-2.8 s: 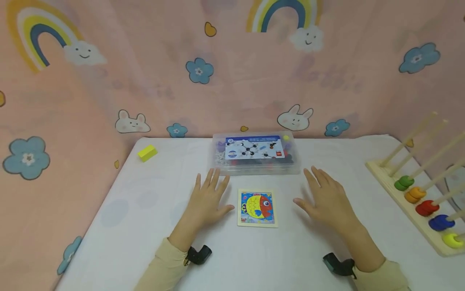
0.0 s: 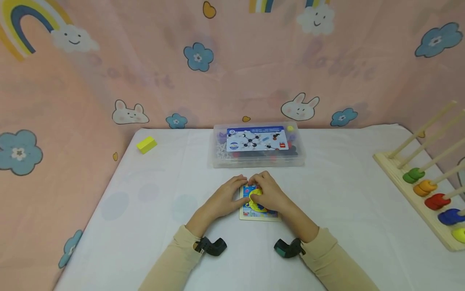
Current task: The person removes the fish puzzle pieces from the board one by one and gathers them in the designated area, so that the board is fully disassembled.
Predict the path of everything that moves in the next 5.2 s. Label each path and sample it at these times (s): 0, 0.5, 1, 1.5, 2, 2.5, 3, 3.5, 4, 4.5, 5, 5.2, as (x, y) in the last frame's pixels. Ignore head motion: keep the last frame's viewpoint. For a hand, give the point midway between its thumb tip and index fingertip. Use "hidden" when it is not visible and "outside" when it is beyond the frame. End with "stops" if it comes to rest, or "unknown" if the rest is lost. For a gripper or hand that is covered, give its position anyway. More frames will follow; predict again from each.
blue and yellow corner puzzle piece: (249, 192) (249, 191) (249, 191) (249, 190) (259, 188) (292, 183) (301, 183) stops
right hand: (256, 190) (256, 190) (256, 189) (256, 189) (268, 184) (301, 179) (310, 180) (309, 180) (309, 178) (299, 180) (278, 184) (269, 185)

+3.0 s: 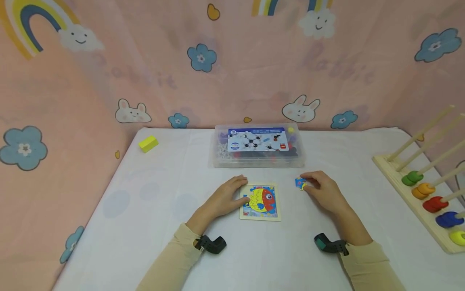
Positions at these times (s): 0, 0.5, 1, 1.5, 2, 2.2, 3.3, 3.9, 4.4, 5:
right hand: (310, 181) (309, 181) (309, 179) (299, 181) (278, 185) (269, 185) (263, 192) (263, 191) (263, 189) (269, 185)

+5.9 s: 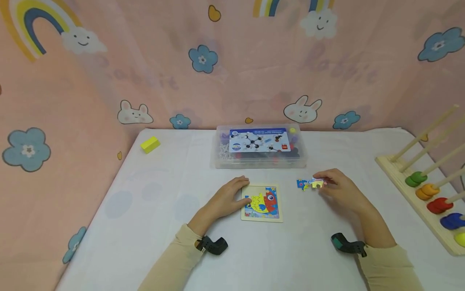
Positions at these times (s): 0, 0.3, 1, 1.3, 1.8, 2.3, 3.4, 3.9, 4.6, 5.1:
right hand: (322, 182) (328, 183) (327, 183) (327, 183) (328, 180) (325, 179) (281, 188) (275, 191) stops

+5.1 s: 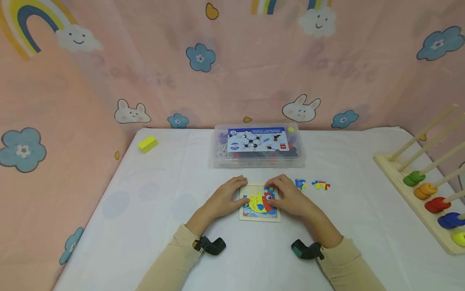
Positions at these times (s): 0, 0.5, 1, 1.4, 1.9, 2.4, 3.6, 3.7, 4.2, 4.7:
blue and red corner puzzle piece: (270, 192) (269, 192) (269, 192) (270, 190) (286, 183) (322, 182) (339, 186) stops
right hand: (272, 194) (274, 190) (274, 189) (275, 188) (290, 180) (328, 179) (347, 183) (347, 183) (348, 180) (333, 182)

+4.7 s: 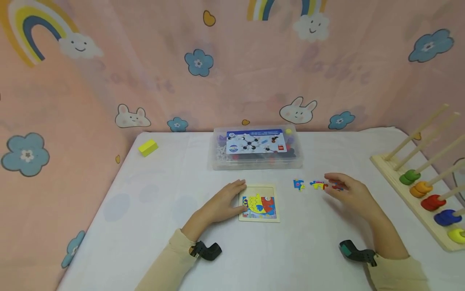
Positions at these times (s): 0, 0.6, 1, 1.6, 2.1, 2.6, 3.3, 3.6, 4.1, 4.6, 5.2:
fish tail puzzle piece: (250, 202) (250, 202) (250, 202) (250, 202) (249, 201) (249, 201) (250, 200) (253, 198) (269, 195) (293, 197) (304, 201)
right hand: (330, 181) (287, 193) (264, 196) (252, 199) (252, 201) (252, 200) (252, 199) (254, 197) (271, 195) (296, 195) (306, 200)

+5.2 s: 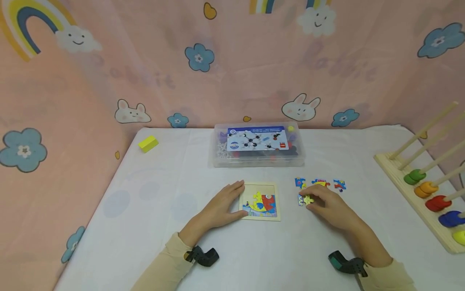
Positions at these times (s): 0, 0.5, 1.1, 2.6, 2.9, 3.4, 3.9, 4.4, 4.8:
right hand: (307, 199) (307, 199) (307, 198) (274, 198) (265, 197) stops

